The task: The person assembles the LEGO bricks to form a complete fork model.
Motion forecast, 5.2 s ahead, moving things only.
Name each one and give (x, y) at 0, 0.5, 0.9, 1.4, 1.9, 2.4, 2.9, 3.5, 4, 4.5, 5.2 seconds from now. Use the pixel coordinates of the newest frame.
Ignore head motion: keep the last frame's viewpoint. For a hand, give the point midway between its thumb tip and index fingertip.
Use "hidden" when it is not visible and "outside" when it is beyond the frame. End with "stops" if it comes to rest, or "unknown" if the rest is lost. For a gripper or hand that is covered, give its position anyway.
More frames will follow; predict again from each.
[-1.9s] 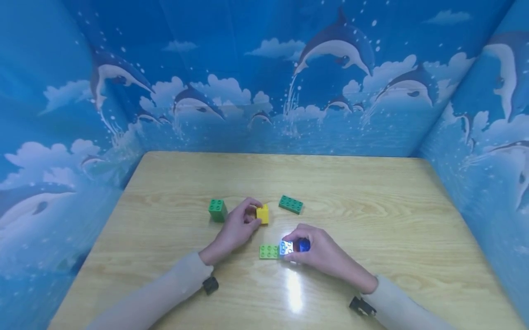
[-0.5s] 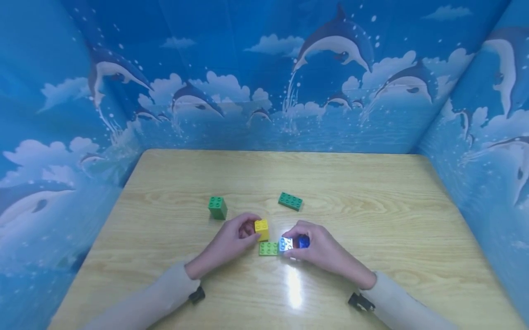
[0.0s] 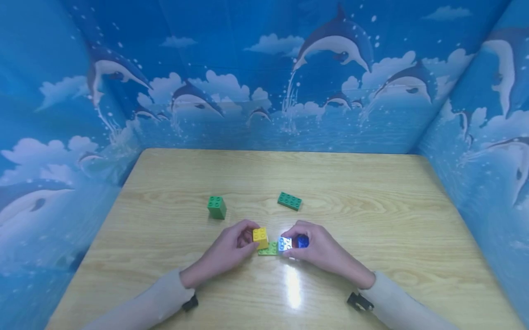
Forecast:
left hand: (258, 238) (262, 242) (263, 242) (265, 246) (267, 245) (266, 244) (268, 219) (278, 198) (285, 199) (283, 204) (280, 208)

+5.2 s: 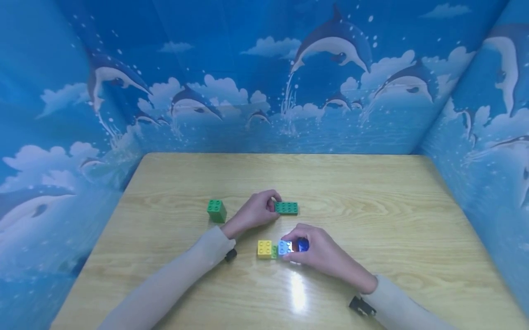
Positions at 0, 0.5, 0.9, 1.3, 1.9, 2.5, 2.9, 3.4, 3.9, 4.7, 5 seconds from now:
yellow square brick: (264, 249) (264, 249) (264, 249) (265, 248) (265, 248) (266, 229) (267, 212) (268, 200) stops
assembly of blue bricks on lime and orange plates: (285, 248) (285, 248) (285, 250) (285, 250) (285, 250) (287, 232) (287, 213) (286, 202) stops
left hand: (280, 210) (274, 217) (275, 238) (270, 248) (266, 250) (267, 230) (267, 213) (268, 201) (268, 201) (283, 198) (284, 199)
right hand: (281, 251) (281, 251) (290, 247) (301, 251) (303, 252) (306, 232) (306, 213) (305, 200) (305, 200) (287, 197) (287, 198)

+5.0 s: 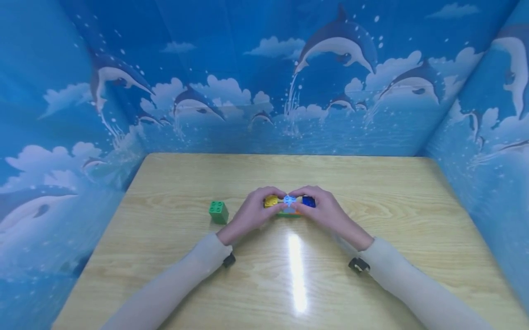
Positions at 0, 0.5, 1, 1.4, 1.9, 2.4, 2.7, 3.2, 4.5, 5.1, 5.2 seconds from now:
tall green brick: (219, 212) (219, 212) (219, 212) (219, 212) (219, 212) (219, 212) (219, 212) (219, 212) (230, 219) (258, 227) (265, 229)
left hand: (287, 201) (287, 203) (286, 204) (285, 202) (266, 202) (243, 214) (216, 209) (213, 210) (231, 217) (260, 226) (266, 228)

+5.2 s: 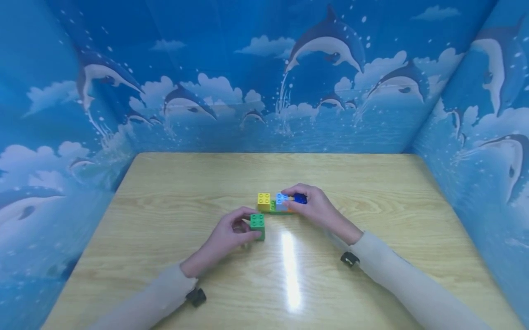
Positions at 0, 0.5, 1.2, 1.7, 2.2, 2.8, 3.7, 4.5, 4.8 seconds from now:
yellow square brick: (264, 201) (264, 200) (264, 200) (264, 201) (264, 201) (264, 197) (266, 206) (265, 216) (264, 220)
assembly of blue bricks on lime and orange plates: (282, 203) (282, 202) (282, 202) (282, 203) (282, 202) (284, 199) (288, 207) (287, 215) (287, 217)
flat dark green plate: (282, 213) (283, 213) (283, 213) (282, 213) (282, 213) (284, 213) (288, 222) (287, 229) (286, 231)
tall green brick: (258, 226) (279, 227) (285, 229) (285, 233) stops
left hand: (259, 225) (280, 227) (280, 230) (256, 206) (263, 203) (263, 199) (263, 206) (262, 219) (262, 225)
right hand: (281, 199) (281, 199) (281, 199) (295, 191) (298, 203) (303, 195) (312, 204) (309, 207) (310, 211)

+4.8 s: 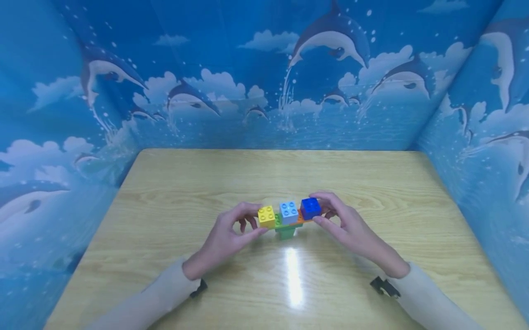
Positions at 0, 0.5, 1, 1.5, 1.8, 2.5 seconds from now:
yellow square brick: (266, 216) (267, 211) (267, 213) (267, 212) stops
tall green brick: (286, 234) (286, 234) (286, 234) (286, 233) (285, 237) (282, 247)
left hand: (264, 221) (264, 215) (265, 215) (264, 215) (263, 207) (263, 209)

